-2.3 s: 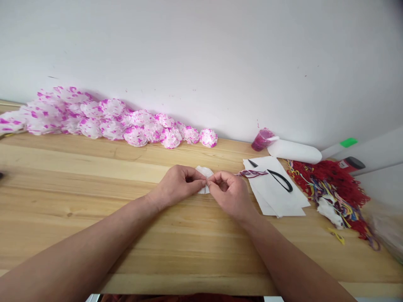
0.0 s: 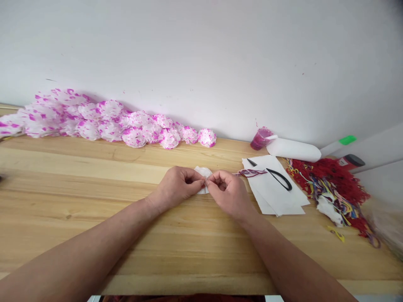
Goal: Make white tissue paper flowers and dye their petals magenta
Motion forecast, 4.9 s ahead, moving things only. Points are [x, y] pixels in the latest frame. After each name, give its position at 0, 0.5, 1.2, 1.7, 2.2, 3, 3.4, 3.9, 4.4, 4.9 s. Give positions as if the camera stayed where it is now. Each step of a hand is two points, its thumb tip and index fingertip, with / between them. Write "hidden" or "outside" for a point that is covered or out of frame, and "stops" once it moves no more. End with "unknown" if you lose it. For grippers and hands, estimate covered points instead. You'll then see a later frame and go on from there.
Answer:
right hand: [210, 183]/[209, 186] [210, 183]/[210, 185] [210, 185]/[210, 187] [210, 185]/[209, 188] [210, 186]/[209, 188] [210, 185]/[209, 187] [210, 185]/[209, 187] [210, 186]/[209, 187] [211, 184]/[210, 186] [210, 175]/[211, 173]

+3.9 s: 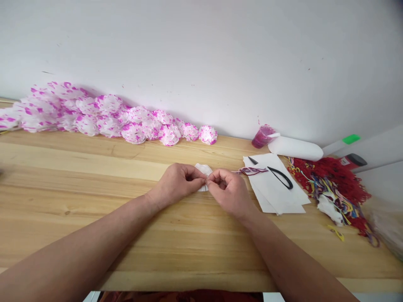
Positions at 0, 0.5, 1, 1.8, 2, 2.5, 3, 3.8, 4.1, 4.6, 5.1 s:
white tissue paper flower: [204, 176] [204, 177] [206, 176] [211, 174] [211, 171] [209, 174] [207, 172] [210, 175] stops
left hand: [204, 182]/[206, 184] [203, 180]/[205, 183] [204, 183]/[205, 185] [199, 156]/[199, 161] [209, 170]/[203, 164] [208, 171]/[201, 162] [206, 168]/[195, 169] [207, 175]/[200, 174] [208, 176]/[205, 175] [206, 175]/[203, 179] [206, 176]/[203, 181]
right hand: [211, 183]/[209, 185] [212, 182]/[211, 184] [211, 173]/[212, 171] [221, 167]/[222, 172] [224, 166]/[224, 170] [221, 169]/[222, 173] [211, 177]/[212, 179] [213, 178]/[214, 184] [213, 177]/[215, 182] [213, 180]/[213, 182] [213, 174]/[215, 180]

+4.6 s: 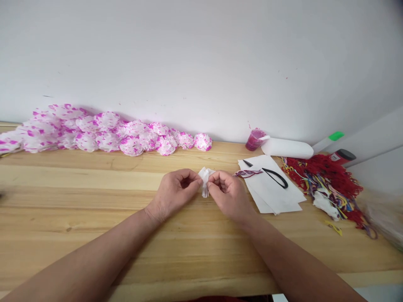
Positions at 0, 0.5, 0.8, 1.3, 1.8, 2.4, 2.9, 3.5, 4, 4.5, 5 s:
left hand: [202, 181]/[200, 185] [202, 182]/[200, 187] [205, 181]/[200, 176] [202, 181]/[200, 182] [201, 188]/[204, 175] [200, 182]/[199, 185] [202, 185]/[203, 184] [201, 182]/[201, 184] [202, 180]/[202, 182] [201, 182]/[202, 184] [205, 181]/[201, 179]

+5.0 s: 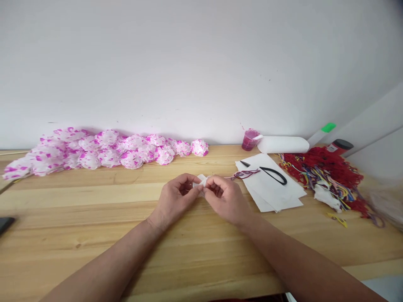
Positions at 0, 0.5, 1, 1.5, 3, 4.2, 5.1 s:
white tissue paper flower: [200, 183] [204, 184] [204, 182] [202, 187] [200, 186] [200, 186] [201, 191]
left hand: [202, 186]/[200, 185] [199, 186]/[197, 188] [199, 184]/[197, 185] [201, 184]/[199, 182] [198, 177]/[195, 182] stops
right hand: [205, 190]/[209, 195] [207, 186]/[214, 193] [204, 188]/[209, 193] [203, 188]/[209, 196] [213, 184]/[206, 184] [213, 185]/[208, 183] [212, 185]/[210, 182]

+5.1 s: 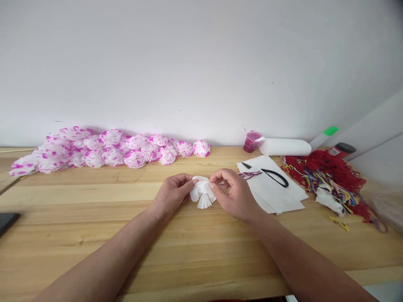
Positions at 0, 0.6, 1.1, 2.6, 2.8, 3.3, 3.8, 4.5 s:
white tissue paper flower: [203, 191] [202, 191] [200, 194] [201, 201] [201, 197] [205, 193] stops
left hand: [199, 180]/[199, 184] [204, 185]/[202, 180] [201, 180]/[200, 179] [207, 187]/[205, 180] [204, 182]/[201, 177] [206, 185]/[204, 190] [207, 187]/[203, 186] [201, 181]/[199, 187]
right hand: [213, 185]/[212, 183] [210, 188]/[210, 184] [208, 190]/[208, 186] [209, 194]/[205, 191] [210, 192]/[207, 187] [217, 189]/[210, 189] [217, 187]/[211, 187] [215, 187]/[208, 184]

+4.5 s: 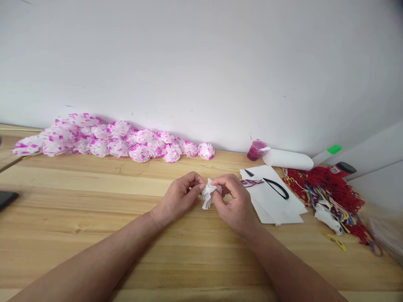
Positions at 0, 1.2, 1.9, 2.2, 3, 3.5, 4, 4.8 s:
white tissue paper flower: [209, 192] [208, 190] [207, 192] [208, 195] [206, 203] [208, 196] [209, 195] [212, 194]
left hand: [206, 183]/[202, 189] [209, 188]/[199, 189] [205, 189]/[197, 190] [208, 190]/[199, 190] [210, 195]/[205, 194] [207, 186]/[206, 188] [209, 193]/[206, 186] [204, 191]/[206, 182]
right hand: [218, 190]/[213, 187] [216, 184]/[216, 185] [212, 190]/[214, 182] [213, 187]/[214, 187] [211, 187]/[212, 190] [212, 185]/[213, 187] [213, 182]/[215, 185] [217, 182]/[217, 183]

